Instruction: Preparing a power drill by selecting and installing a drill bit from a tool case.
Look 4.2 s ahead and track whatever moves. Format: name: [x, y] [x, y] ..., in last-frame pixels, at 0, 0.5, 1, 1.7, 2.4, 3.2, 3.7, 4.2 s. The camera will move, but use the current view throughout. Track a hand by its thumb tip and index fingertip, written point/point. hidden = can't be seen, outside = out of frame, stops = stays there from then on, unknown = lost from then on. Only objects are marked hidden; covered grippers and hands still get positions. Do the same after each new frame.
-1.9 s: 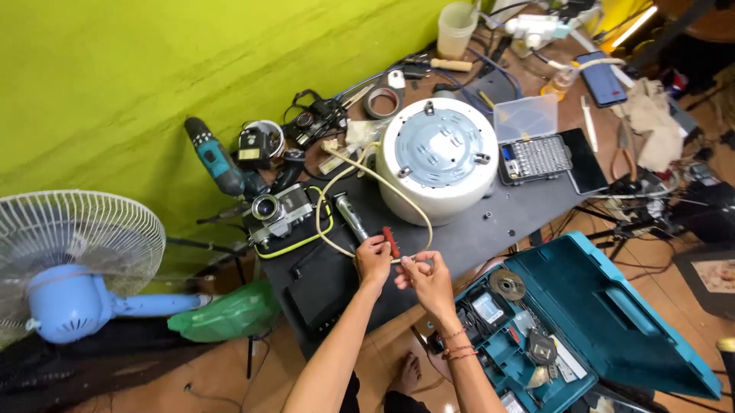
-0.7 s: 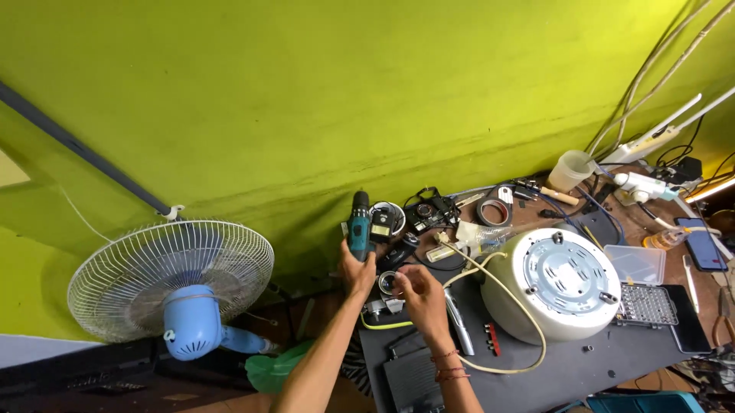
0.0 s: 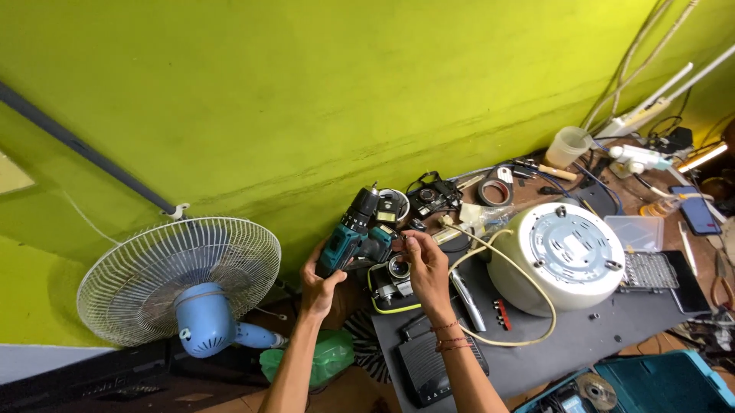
teal cordless drill: [350, 236] [448, 251] outside outside outside outside outside outside
left hand: [346, 273]/[334, 239] [439, 290]/[432, 250] outside/[640, 396] outside outside outside outside outside
right hand: [412, 238]/[402, 233] [487, 267]/[477, 258] outside/[620, 408] outside outside outside outside outside

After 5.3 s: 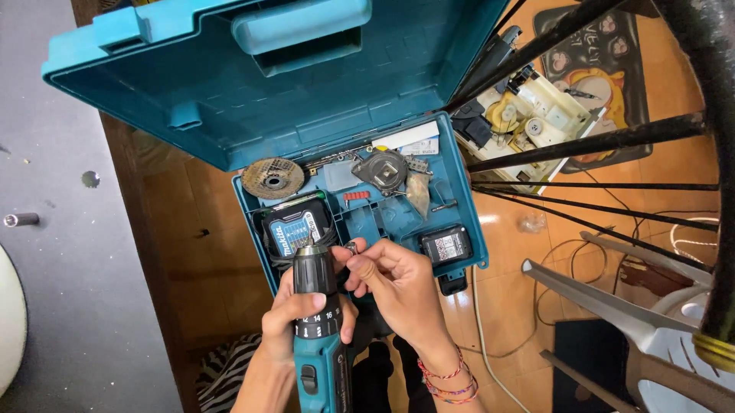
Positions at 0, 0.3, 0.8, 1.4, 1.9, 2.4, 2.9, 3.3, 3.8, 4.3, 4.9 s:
teal cordless drill: [320, 358] [314, 353] [318, 351] [316, 336] [316, 335] [321, 337] [313, 333] [318, 333] [321, 333] [319, 332] [313, 328]
small chrome socket: [351, 248] [344, 251] [345, 242] [333, 232] [331, 230] [337, 234] [330, 231] [335, 234] [336, 234] [333, 234] [328, 232]
dark tape measure with yellow button: [384, 171] [384, 171] [384, 171] [373, 169] [431, 171] [416, 171] [449, 173] [468, 177] [417, 168] [385, 171] [392, 169]
left hand: [323, 298]/[350, 255] [313, 292]/[338, 252] [320, 292]/[346, 252] [310, 274]/[335, 235] [307, 274]/[334, 235] [314, 277]/[338, 240] [306, 274]/[333, 234] [311, 275]/[336, 236] [313, 273]/[337, 237] [310, 272]/[332, 237] [306, 269]/[329, 236]
right hand: [351, 260]/[353, 276] [352, 266]/[351, 258] [346, 254]/[358, 252] [359, 187]/[376, 157] [411, 184]/[448, 152] [399, 186]/[423, 149] [425, 179]/[466, 154] [441, 176]/[492, 161] [408, 177]/[428, 150] [389, 184]/[380, 165] [283, 185]/[282, 148]

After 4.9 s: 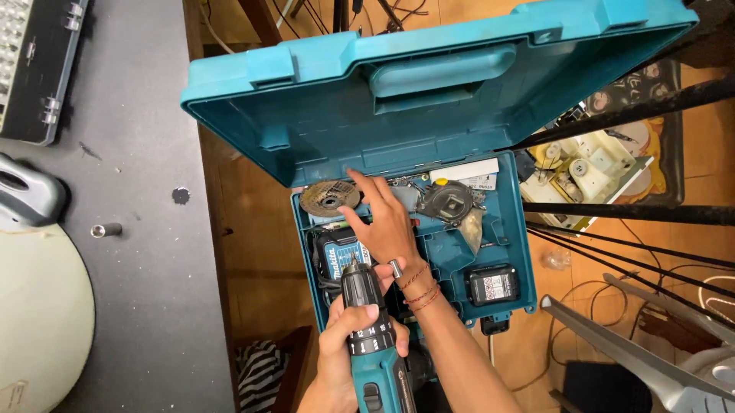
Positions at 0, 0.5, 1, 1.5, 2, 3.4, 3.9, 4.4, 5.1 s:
small chrome socket: [396, 268] [393, 270] [396, 270] [387, 265] [394, 271] [384, 260] [388, 264] stops
dark tape measure with yellow button: [448, 201] [448, 201] [448, 201] [448, 201] [448, 201] [448, 201] [448, 201] [423, 210] [401, 200]
worn grinding disc: [330, 198] [450, 199] [377, 206] [331, 194] stops
left hand: [376, 307]/[393, 270] [374, 310]/[394, 274] [377, 310]/[395, 275] [367, 305]/[386, 268] [372, 316]/[390, 276] [358, 301]/[376, 265] [361, 301]/[379, 267] [368, 304]/[385, 270] [368, 302]/[387, 269]
right hand: [343, 208]/[347, 172] [458, 220]/[466, 213] [406, 210]/[401, 204] [431, 229]/[423, 226] [488, 256]/[486, 251] [523, 267]/[531, 262] [516, 264]/[518, 258] [421, 222]/[434, 187] [457, 209]/[478, 183]

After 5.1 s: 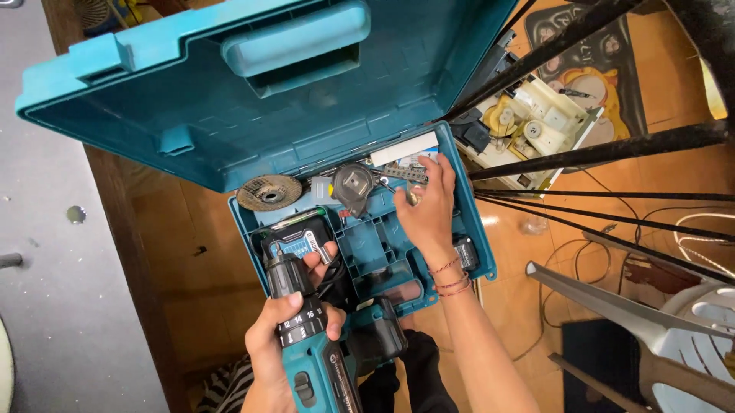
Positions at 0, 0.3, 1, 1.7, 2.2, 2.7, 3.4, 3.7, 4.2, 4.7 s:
teal cordless drill: [317, 360] [317, 359] [316, 359] [318, 356] [317, 356] [313, 357] [316, 355] [318, 357] [321, 360] [329, 373]
small chrome socket: [324, 255] [324, 255] [322, 255] [322, 254] [321, 254] [317, 252] [317, 253] [322, 253] [326, 257] [346, 269]
dark tape measure with yellow button: [353, 186] [353, 186] [353, 186] [353, 186] [353, 186] [353, 186] [353, 186] [353, 186] [351, 191] [369, 183]
long white box: [404, 149] [404, 149] [404, 149] [404, 149] [374, 176] [389, 171] [385, 171] [377, 165] [416, 166] [416, 166]
blue and white packet: [418, 159] [418, 159] [418, 159] [393, 170] [388, 165] [391, 163] [380, 165] stops
grey strip of screwdriver bits: [402, 173] [397, 177] [392, 181] [387, 186] [377, 187] [377, 187] [377, 187] [369, 188] [383, 189] [399, 189]
left hand: [298, 296]/[322, 259] [296, 296]/[317, 261] [293, 293]/[314, 262] [294, 292]/[317, 259] [296, 291]/[316, 259] [292, 292]/[315, 257] [293, 291]/[319, 256] [300, 289]/[321, 259] [307, 296]/[326, 261] [333, 307]/[348, 275]
right hand: [400, 189]/[417, 160] [394, 185]/[413, 151] [377, 198]/[378, 192] [392, 185]/[407, 169] [393, 178]/[399, 162] [414, 181]/[406, 164] [395, 181]/[396, 169] [360, 198]/[360, 182] [340, 208]/[345, 173] [357, 196]/[352, 176]

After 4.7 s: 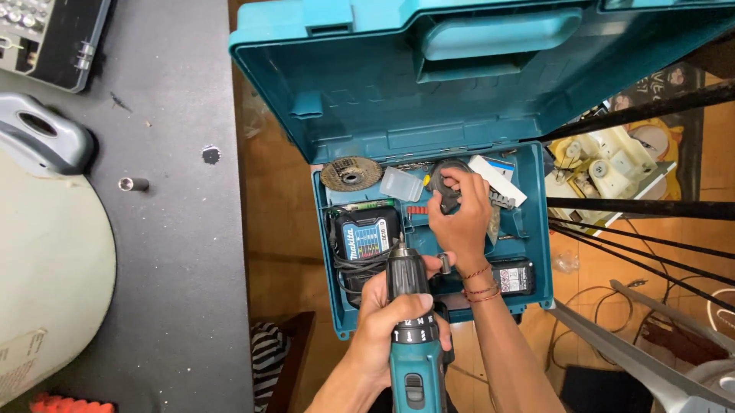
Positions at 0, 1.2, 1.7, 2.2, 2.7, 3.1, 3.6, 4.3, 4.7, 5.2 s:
teal cordless drill: [415, 361] [411, 357] [405, 356] outside hidden hidden hidden hidden hidden hidden
small chrome socket: [444, 264] [437, 260] [469, 239] outside hidden hidden outside hidden outside outside
left hand: [431, 299]/[440, 270] [420, 293]/[434, 261] [420, 291]/[432, 263] outside unknown
right hand: [439, 194]/[441, 174] [443, 266]/[425, 251] [473, 242]/[460, 238] outside unknown

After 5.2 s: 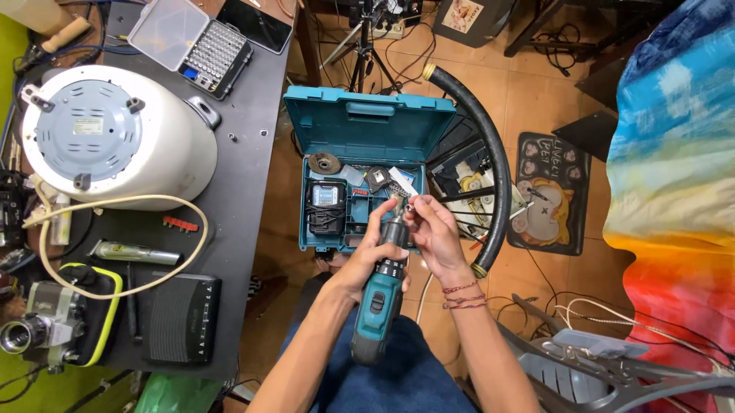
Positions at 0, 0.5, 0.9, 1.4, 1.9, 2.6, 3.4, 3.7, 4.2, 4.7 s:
teal cordless drill: [381, 293] [347, 274] [327, 269] [345, 255] [370, 234] [370, 239] [353, 253] [349, 243] [333, 223] [322, 210]
small chrome socket: [410, 204] [395, 201] [395, 216] hidden hidden hidden hidden hidden hidden hidden
left hand: [406, 254]/[398, 200] [379, 244]/[386, 186] [357, 239]/[370, 202] [362, 205]/[369, 202] [370, 187]/[373, 194] [363, 193]/[366, 196] [351, 210]/[351, 210] [353, 207]/[353, 206] [337, 189]/[341, 184] [328, 185]/[335, 180]
right hand: [419, 200]/[410, 200] [405, 191]/[394, 192] [405, 199]/[393, 207] [368, 249]/[368, 211] [352, 246]/[375, 204] [362, 248]/[374, 206] [378, 236]/[372, 222] [382, 214]/[376, 211] [378, 193]/[377, 190] [371, 193]/[361, 191]

